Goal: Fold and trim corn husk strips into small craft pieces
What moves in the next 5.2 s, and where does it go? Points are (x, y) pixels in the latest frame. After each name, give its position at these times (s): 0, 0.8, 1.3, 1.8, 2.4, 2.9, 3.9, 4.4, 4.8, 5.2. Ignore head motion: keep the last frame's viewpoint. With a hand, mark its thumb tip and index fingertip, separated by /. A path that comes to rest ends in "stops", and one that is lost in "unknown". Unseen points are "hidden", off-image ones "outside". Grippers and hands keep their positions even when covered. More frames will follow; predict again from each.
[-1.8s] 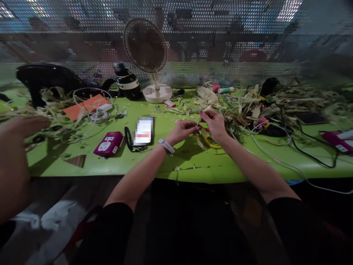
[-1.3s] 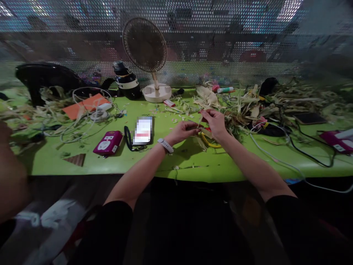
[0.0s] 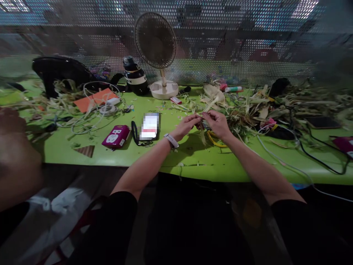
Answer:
left hand: (203, 119)/(203, 122) (205, 117)/(202, 118) (204, 117)/(200, 120) (202, 116)/(196, 120) (201, 115)/(195, 120) (198, 110)/(192, 117) (200, 119)/(196, 115) (203, 121)/(200, 119) (203, 123)/(201, 122) (205, 127)/(197, 119)

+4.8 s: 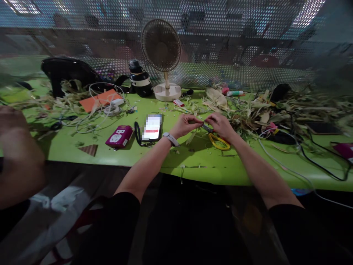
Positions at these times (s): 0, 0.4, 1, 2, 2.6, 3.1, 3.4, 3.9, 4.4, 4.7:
left hand: (205, 125)/(203, 124) (207, 129)/(199, 121) (208, 131)/(203, 128) (207, 124)/(205, 125) (206, 120)/(201, 124) (207, 123)/(204, 126) (195, 109)/(197, 116) (197, 112)/(197, 114) (200, 116)/(197, 117) (199, 114)/(197, 116)
right hand: (205, 120)/(206, 123) (207, 114)/(203, 123) (207, 116)/(211, 119) (210, 110)/(211, 109) (205, 115)/(209, 121) (209, 112)/(212, 117) (203, 119)/(208, 124) (199, 124)/(202, 125) (195, 128)/(199, 133) (197, 127)/(198, 132)

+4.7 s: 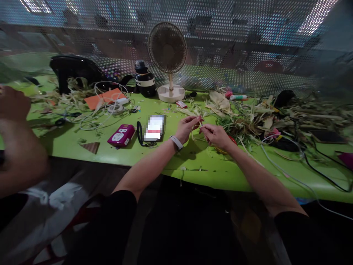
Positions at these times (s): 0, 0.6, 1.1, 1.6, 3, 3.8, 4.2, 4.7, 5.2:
pale corn husk strip: (201, 124) (205, 121) (205, 122) (207, 125) (204, 122) (205, 121) stops
left hand: (202, 116)/(199, 119) (209, 125)/(206, 125) (211, 129)/(206, 130) (212, 132)/(209, 133) (206, 122)/(204, 111) (206, 120)/(203, 118) (207, 119)/(205, 127) (204, 121)/(202, 128) (208, 123)/(206, 125)
right hand: (199, 130)/(200, 135) (211, 112)/(208, 125) (208, 118)/(210, 120) (210, 115)/(212, 119) (202, 123)/(203, 129) (208, 118)/(207, 125) (207, 119)/(207, 122) (207, 122)/(209, 121) (214, 114)/(213, 117)

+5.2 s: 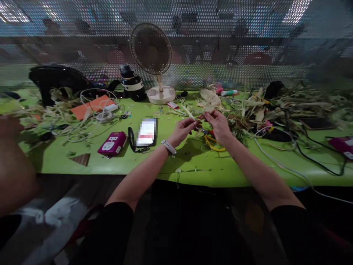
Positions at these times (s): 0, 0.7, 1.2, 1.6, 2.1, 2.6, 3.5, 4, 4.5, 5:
pale corn husk strip: (198, 119) (201, 125) (195, 122) (197, 123) (199, 128) (196, 124) (194, 123) (194, 126) (193, 120) (195, 121)
left hand: (200, 122)/(199, 125) (205, 130)/(204, 130) (198, 122)/(193, 127) (194, 128)/(193, 133) (196, 133)/(198, 134) (199, 122)/(195, 123) (191, 116)/(188, 120) (194, 118)/(193, 120) (194, 122)/(193, 117) (196, 124)/(196, 124)
right hand: (204, 113)/(205, 116) (205, 110)/(206, 114) (194, 124)/(199, 128) (198, 121)/(202, 127) (195, 124)/(196, 122) (196, 119)/(203, 123) (197, 125)/(200, 123) (192, 129)/(190, 125) (196, 122)/(194, 123) (198, 120)/(197, 123)

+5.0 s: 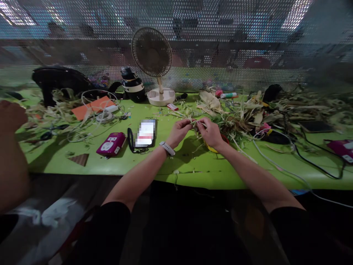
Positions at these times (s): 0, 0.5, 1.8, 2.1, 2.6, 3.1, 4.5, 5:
pale corn husk strip: (194, 123) (194, 124) (194, 121) (199, 125) (200, 122) (194, 119) (195, 124) (198, 130)
left hand: (195, 125)/(195, 125) (194, 121)/(193, 124) (193, 120)/(192, 121) (200, 127)/(198, 128) (200, 125)/(199, 126) (194, 118)/(191, 123) (194, 122)/(189, 126) (201, 138)/(198, 136)
right hand: (197, 122)/(196, 124) (198, 123)/(198, 126) (193, 128)/(192, 129) (201, 120)/(199, 121) (202, 117)/(201, 118) (197, 122)/(197, 116) (200, 125)/(201, 126) (197, 127)/(196, 127)

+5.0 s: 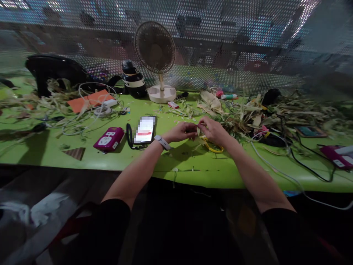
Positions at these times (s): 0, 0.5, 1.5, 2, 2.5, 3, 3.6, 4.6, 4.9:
pale corn husk strip: (198, 130) (199, 125) (201, 120) (199, 117) (199, 118) (200, 120) (200, 126) (201, 128) (200, 125)
left hand: (201, 137)/(198, 136) (200, 128)/(196, 126) (201, 122)/(195, 123) (195, 120)/(190, 120) (196, 119)/(190, 120) (199, 122)/(193, 122) (203, 130)/(195, 125) (205, 133)/(197, 128) (202, 129)/(195, 125)
right hand: (197, 126)/(197, 126) (201, 120)/(200, 119) (204, 115)/(206, 115) (205, 112)/(205, 115) (205, 119)/(203, 117) (202, 113)/(205, 118) (200, 126)/(206, 129) (202, 126)/(207, 128) (199, 124)/(204, 124)

